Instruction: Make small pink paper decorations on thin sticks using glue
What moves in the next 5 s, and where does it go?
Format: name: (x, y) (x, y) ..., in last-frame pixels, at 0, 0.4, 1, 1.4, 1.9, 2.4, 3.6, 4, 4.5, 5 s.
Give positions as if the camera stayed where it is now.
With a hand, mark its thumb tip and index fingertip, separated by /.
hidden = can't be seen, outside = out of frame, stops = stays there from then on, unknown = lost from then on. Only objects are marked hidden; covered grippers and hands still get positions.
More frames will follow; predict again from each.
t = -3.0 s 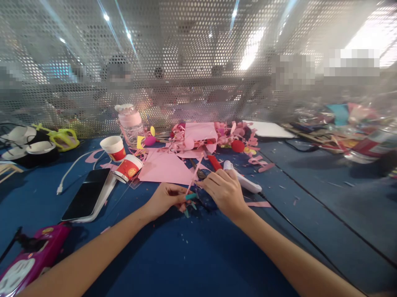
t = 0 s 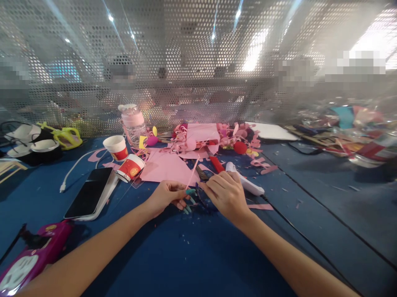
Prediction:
thin pink paper-wrapped stick: (192, 175) (197, 177) (196, 176) (194, 176) (194, 176) (194, 177) (193, 171) (187, 165) (184, 163) (176, 156)
left hand: (191, 193)/(189, 192) (193, 198)/(193, 196) (192, 197)/(192, 196) (191, 197)/(191, 195) (192, 197)/(193, 194) (192, 198)/(193, 196) (190, 194)/(191, 193) (187, 187)/(188, 186) (186, 188)/(186, 187) (180, 180)/(180, 179)
right hand: (203, 181)/(209, 190) (204, 178)/(207, 184) (202, 184)/(198, 184) (196, 188)/(199, 191) (204, 180)/(207, 184) (205, 183)/(199, 182) (200, 188)/(203, 191) (239, 158)/(209, 161) (234, 158)/(205, 162) (201, 193)/(194, 167)

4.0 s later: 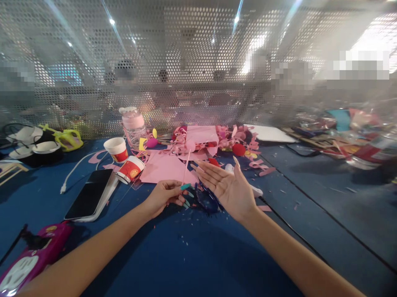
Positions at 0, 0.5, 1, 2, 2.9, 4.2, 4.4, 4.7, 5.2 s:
thin pink paper-wrapped stick: (186, 167) (183, 164) (175, 158) (184, 166) (172, 158) (165, 154) (164, 154) (173, 169) (167, 155)
left hand: (186, 188)/(187, 188) (185, 190)/(185, 188) (179, 181)/(179, 181) (185, 187)/(183, 187) (177, 178)/(176, 180) (167, 171)/(167, 175) (168, 171)/(167, 175) (170, 176)/(170, 176) (174, 177)/(176, 178)
right hand: (236, 160)/(208, 163) (232, 160)/(204, 164) (199, 194)/(192, 168) (192, 195)/(192, 169) (188, 197)/(191, 169) (187, 167)/(196, 179) (186, 168)/(195, 179) (186, 168)/(196, 179) (197, 176)/(202, 190)

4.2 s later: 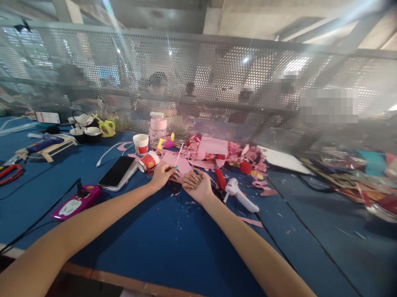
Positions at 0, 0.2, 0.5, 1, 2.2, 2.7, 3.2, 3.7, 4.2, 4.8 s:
thin pink paper-wrapped stick: (179, 155) (178, 155) (182, 168) (181, 155) (190, 168) (196, 175) stops
left hand: (177, 169)/(176, 172) (178, 169)/(176, 172) (179, 173)/(179, 174) (183, 174)/(183, 175) (187, 186)/(185, 186) (191, 199)/(187, 198) (193, 200)/(188, 200) (191, 195)/(189, 195) (191, 191)/(192, 191) (191, 192)/(192, 193)
right hand: (194, 169)/(200, 180) (193, 170)/(199, 181) (193, 169)/(199, 181) (201, 177)/(202, 189) (206, 176)/(211, 190) (205, 177)/(209, 188) (205, 177)/(208, 188) (200, 183)/(203, 193) (201, 180)/(203, 188) (198, 181)/(200, 188)

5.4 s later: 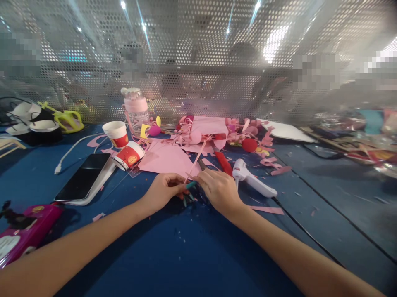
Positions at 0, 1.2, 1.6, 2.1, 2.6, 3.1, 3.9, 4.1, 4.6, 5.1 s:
thin pink paper-wrapped stick: (195, 163) (197, 162) (194, 160) (195, 162) (197, 159) (197, 160) (203, 169) (204, 168) (206, 171) (207, 172)
left hand: (191, 186)/(189, 186) (193, 189)/(191, 186) (192, 188)/(190, 185) (191, 189)/(189, 184) (191, 188)/(188, 184) (192, 189)/(187, 185) (195, 195)/(193, 194) stops
right hand: (197, 175)/(201, 184) (199, 173)/(202, 182) (196, 180)/(195, 186) (197, 177)/(199, 187) (197, 183)/(197, 192) (197, 171)/(202, 177) (201, 165)/(203, 166) (205, 163)/(205, 164) (210, 159)/(209, 161) (214, 158)/(211, 160)

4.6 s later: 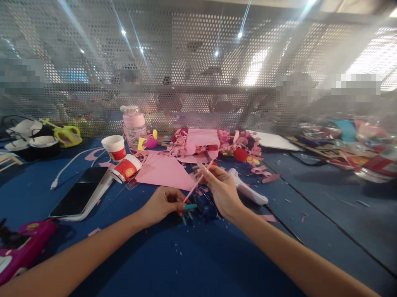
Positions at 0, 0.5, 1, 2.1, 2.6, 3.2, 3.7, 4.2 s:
right hand: (202, 170)/(202, 171) (205, 168)/(203, 170) (206, 168)/(205, 167) (202, 172)/(202, 169) (201, 173)/(199, 166) (206, 168)/(200, 165) (211, 166)/(202, 167) (205, 170)/(202, 169)

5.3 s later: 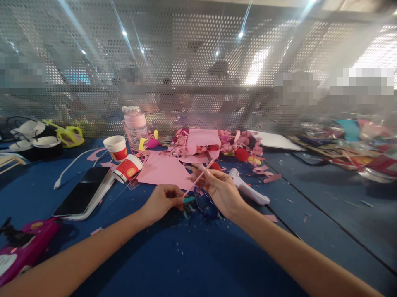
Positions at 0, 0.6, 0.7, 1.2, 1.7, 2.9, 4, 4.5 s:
right hand: (205, 172)/(202, 171) (218, 162)/(205, 169) (221, 161)/(202, 169) (203, 172)/(199, 167) (199, 176)/(194, 167) (198, 174)/(194, 167) (196, 178)/(194, 176) (199, 175)/(195, 174)

